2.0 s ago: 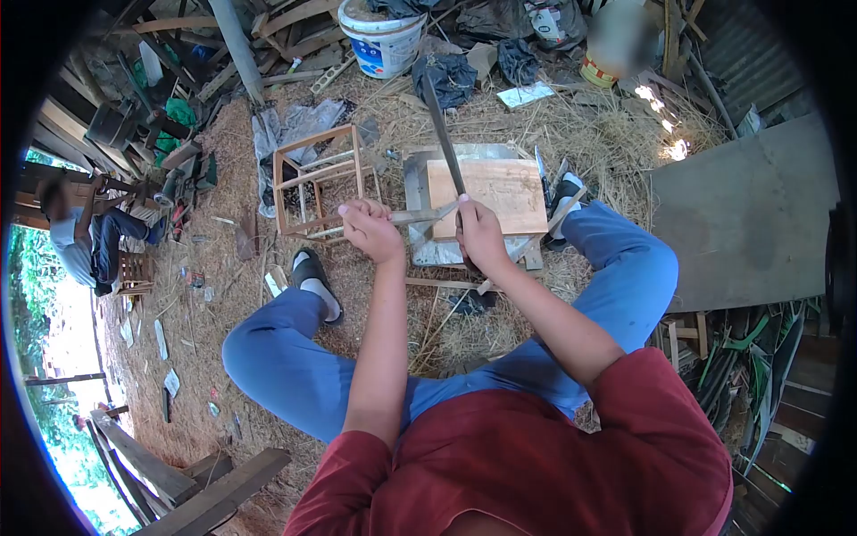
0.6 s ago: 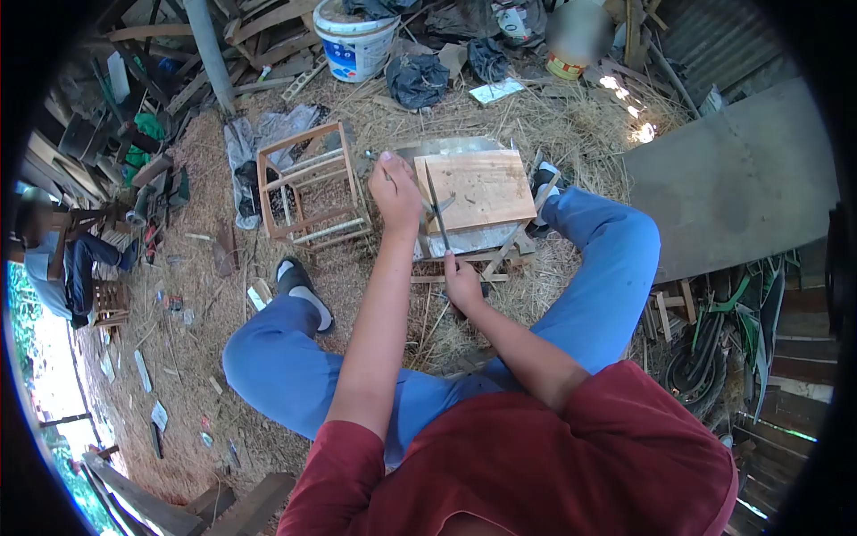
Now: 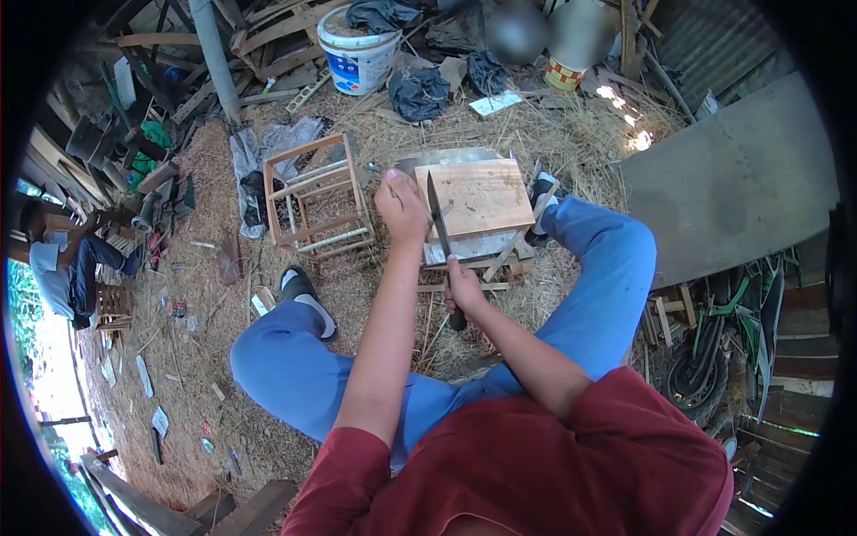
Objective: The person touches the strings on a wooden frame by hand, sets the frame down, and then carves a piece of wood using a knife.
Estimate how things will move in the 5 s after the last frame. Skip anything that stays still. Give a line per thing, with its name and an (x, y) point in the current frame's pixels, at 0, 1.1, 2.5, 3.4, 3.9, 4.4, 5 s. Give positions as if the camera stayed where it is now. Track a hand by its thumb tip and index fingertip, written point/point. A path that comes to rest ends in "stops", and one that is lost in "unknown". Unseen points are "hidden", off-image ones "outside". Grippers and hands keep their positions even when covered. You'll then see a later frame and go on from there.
long knife with black handle: (443, 241) (445, 243) (463, 207) (444, 248) (442, 250) (443, 244) (437, 251)
flat wooden stick: (408, 201) (402, 213) (409, 222) (405, 233) (415, 241) (409, 240) (410, 235)
left hand: (391, 170)/(408, 190) (370, 187)/(389, 204) (369, 198)/(388, 215) (348, 214)/(372, 225) (386, 221)/(404, 236) (370, 223)/(391, 235) (372, 218)/(391, 228)
right hand: (452, 258)/(449, 284) (455, 257)/(452, 287) (463, 238)/(453, 263) (453, 263)/(456, 277) (452, 264)/(453, 279) (451, 256)/(450, 267) (444, 263)/(450, 276)

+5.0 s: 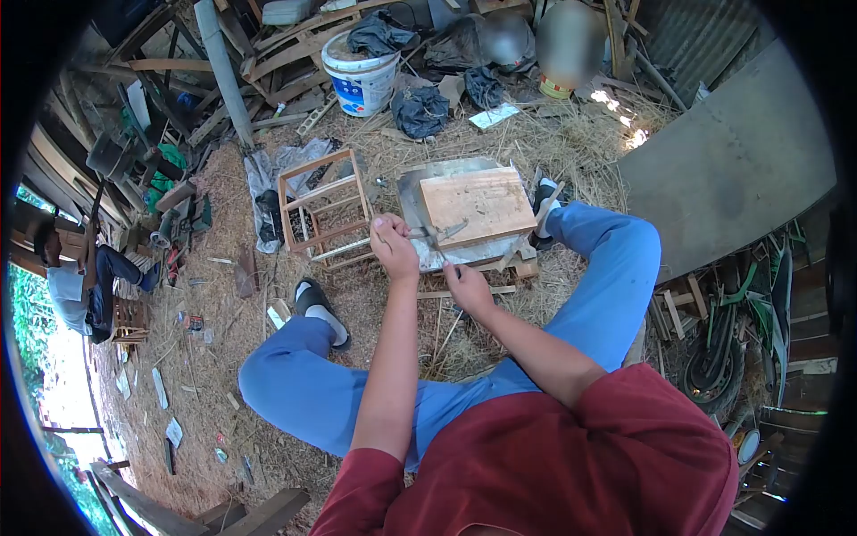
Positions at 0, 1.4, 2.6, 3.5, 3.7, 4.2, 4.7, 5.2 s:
long knife with black handle: (441, 252) (437, 257) (527, 197) (461, 238) (453, 243) (456, 243) (456, 224) (458, 244)
flat wooden stick: (411, 232) (367, 210) (428, 205) (400, 231) (383, 238) (378, 238) stops
left hand: (376, 217)/(395, 227) (289, 232)/(310, 220) (402, 211)/(386, 192) (409, 227)/(401, 228) (406, 224)/(394, 223) (342, 227)/(371, 234) (354, 219)/(369, 232) (363, 212)/(375, 227)
right hand: (447, 262)/(455, 276) (441, 262)/(449, 283) (503, 205)/(508, 213) (454, 249)/(463, 270) (456, 251)/(463, 277) (462, 253)/(464, 279) (464, 236)/(464, 264) (465, 254)/(471, 282)

